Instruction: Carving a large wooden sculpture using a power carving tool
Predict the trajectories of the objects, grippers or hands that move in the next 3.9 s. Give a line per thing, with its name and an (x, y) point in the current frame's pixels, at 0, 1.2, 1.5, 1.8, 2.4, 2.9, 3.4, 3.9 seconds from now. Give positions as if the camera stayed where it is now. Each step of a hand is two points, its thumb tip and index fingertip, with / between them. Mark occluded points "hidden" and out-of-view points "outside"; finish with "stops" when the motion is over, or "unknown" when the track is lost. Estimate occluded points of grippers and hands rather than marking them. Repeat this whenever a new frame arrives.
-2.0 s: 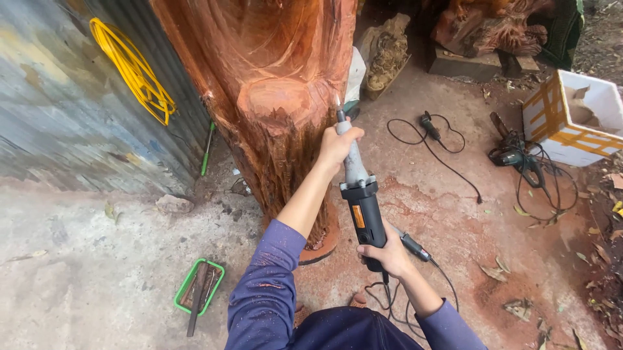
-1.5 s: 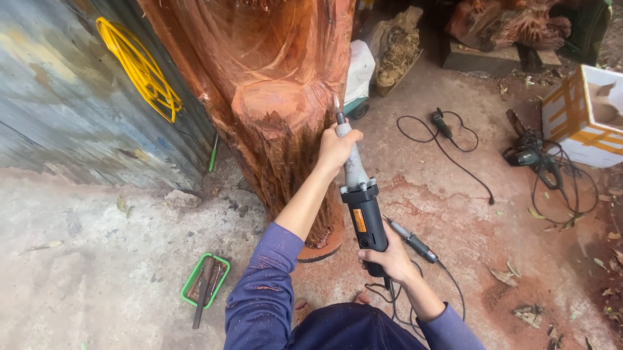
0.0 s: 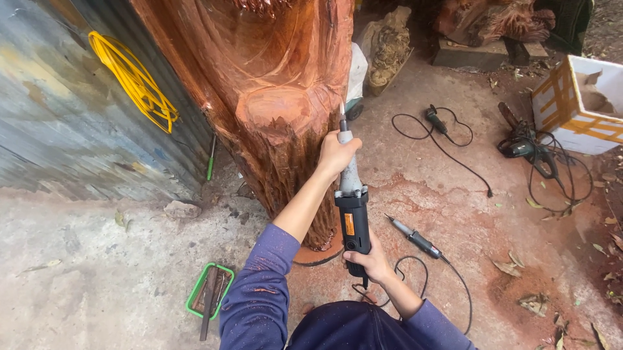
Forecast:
black and grey power carving grinder: (351, 199) (361, 194) (364, 191) (364, 188) (367, 187) (367, 192) (356, 189) (352, 194)
left hand: (360, 146)/(350, 139) (361, 142)/(356, 142) (362, 140)/(357, 142) (361, 135)/(356, 138) (364, 130)/(355, 135) (365, 140)/(355, 140) (357, 139)/(352, 141) (357, 146)/(349, 142)
right hand: (345, 254)/(352, 233) (363, 244)/(366, 221) (369, 242)/(372, 219) (371, 239)/(374, 216) (373, 241)/(376, 217) (373, 244)/(376, 221) (359, 238)/(364, 214) (346, 240)/(354, 217)

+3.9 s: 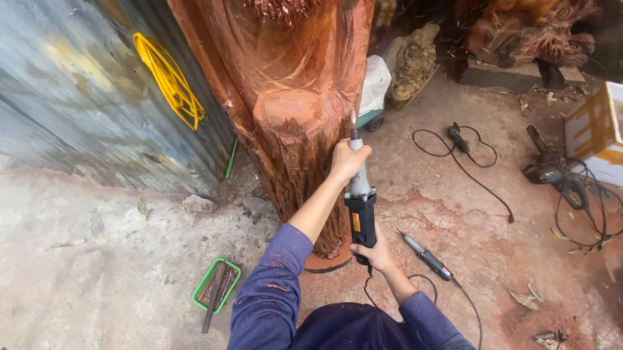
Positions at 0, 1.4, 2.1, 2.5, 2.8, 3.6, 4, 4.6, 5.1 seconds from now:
black and grey power carving grinder: (360, 199) (377, 252) (387, 279) (376, 295) (366, 304) (290, 258) (259, 222) (259, 188) (267, 188)
left hand: (369, 152)/(362, 148) (316, 274)/(308, 250) (311, 270)/(312, 272) (378, 281)/(380, 278) (387, 274)/(390, 270) (301, 212)/(311, 202) (273, 145)/(292, 140) (285, 118)/(272, 128) (287, 121)/(278, 123)
right hand: (350, 244)/(361, 222) (357, 296)/(347, 281) (365, 320)/(352, 316) (364, 342)/(350, 326) outside/(346, 332) (286, 309)/(288, 292) (231, 304)/(290, 253) (209, 292)/(268, 221) (234, 290)/(286, 221)

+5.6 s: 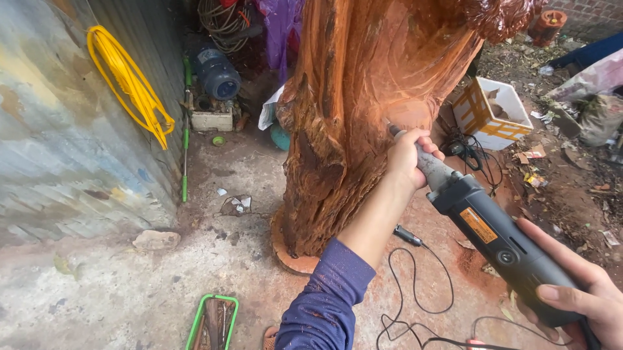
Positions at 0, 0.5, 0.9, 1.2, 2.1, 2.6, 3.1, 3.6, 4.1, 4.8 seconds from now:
black and grey power carving grinder: (459, 199) (461, 205) (463, 209) (464, 212) (465, 215) (463, 217) (466, 219) (470, 216) (476, 213) (446, 217)
left hand: (429, 133)/(417, 137) (431, 140)/(421, 142) (433, 145)/(424, 146) (433, 146)/(423, 150) (430, 146)/(427, 152) (433, 155)/(422, 145) (434, 156)/(423, 148) (436, 157)/(429, 153) (439, 157)/(428, 143) (434, 143)/(423, 149)
right hand: (541, 292)/(520, 219) (542, 297)/(518, 228) (538, 298)/(516, 232) (540, 301)/(518, 234) (535, 300)/(513, 237) (531, 298)/(512, 238) (534, 297)/(512, 238) (538, 291)/(515, 235) (547, 283)/(520, 229) (474, 304)/(477, 256)

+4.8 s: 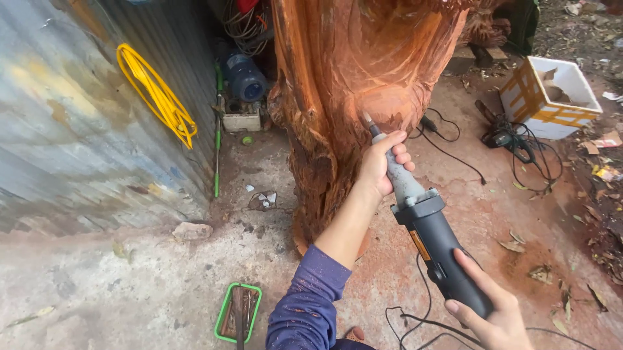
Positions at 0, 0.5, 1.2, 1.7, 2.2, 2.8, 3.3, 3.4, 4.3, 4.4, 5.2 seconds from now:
black and grey power carving grinder: (419, 211) (414, 202) (431, 202) (436, 202) (439, 200) (447, 240) (454, 206) (452, 201) stops
left hand: (405, 133)/(394, 140) (398, 134)/(385, 139) (407, 133)/(396, 141) (409, 134)/(398, 142) (407, 137)/(406, 130) (453, 177)/(445, 177) (434, 144)/(428, 133) (428, 138)/(422, 126) (416, 141)/(419, 125) (416, 141)/(420, 125) (411, 143)/(421, 130)
right hand: (448, 305)/(457, 254) (449, 302)/(456, 243) (480, 291)/(476, 237) (488, 285)/(481, 232) (496, 277)/(486, 227) (465, 312)/(466, 257) (494, 276)/(489, 228) (492, 271)/(487, 223) (517, 273)/(496, 219) (521, 272)/(495, 220) (517, 273)/(491, 221)

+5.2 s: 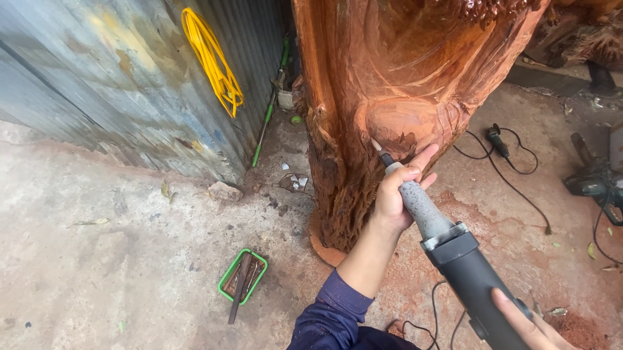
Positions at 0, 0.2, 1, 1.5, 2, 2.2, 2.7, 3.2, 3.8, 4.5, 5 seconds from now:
black and grey power carving grinder: (451, 248) (463, 248) (475, 233) (477, 228) (473, 224) (473, 221) (483, 212) (481, 211) (475, 209) (466, 205) (458, 208)
left hand: (414, 170)/(433, 158) (419, 172)/(432, 154) (433, 168)/(439, 149) (447, 162)/(444, 149) (439, 163)/(441, 154) (438, 161)/(444, 154) (454, 150)/(450, 138) (446, 157)/(449, 147) (454, 154)/(451, 143) (445, 152)/(448, 157) (449, 152)/(449, 155)
right hand: outside/(492, 286) outside/(512, 283) (544, 318)/(526, 253) (521, 303)/(518, 248) (523, 299)/(513, 241) (525, 293)/(513, 237) (531, 279)/(520, 225) (532, 270)/(518, 220) (515, 267)/(508, 220) (500, 259)/(493, 215) (483, 259)/(480, 218)

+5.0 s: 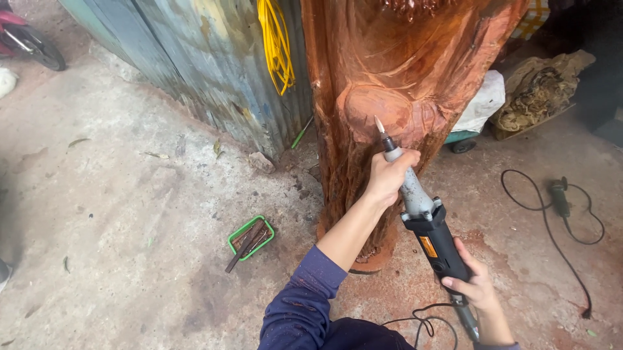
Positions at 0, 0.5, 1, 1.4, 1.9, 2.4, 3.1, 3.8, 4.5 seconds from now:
black and grey power carving grinder: (424, 218) (425, 213) (422, 214) (387, 265) (367, 220) (357, 225) (363, 225) (369, 225) (372, 224)
left hand: (417, 155)/(417, 158) (408, 157)/(407, 158) (417, 152)/(411, 157) (415, 211)/(414, 208) (371, 154)/(383, 152) (381, 164)/(390, 159) (380, 164)/(389, 160) (383, 166)/(389, 161) (377, 163)/(383, 159)
right hand: (444, 281)/(455, 241) (454, 274)/(460, 231) (438, 279)/(453, 236) (367, 319)/(386, 281) (358, 286)/(376, 258) (332, 284)/(354, 258) (344, 282)/(365, 255) (354, 282)/(372, 252) (365, 286)/(383, 257)

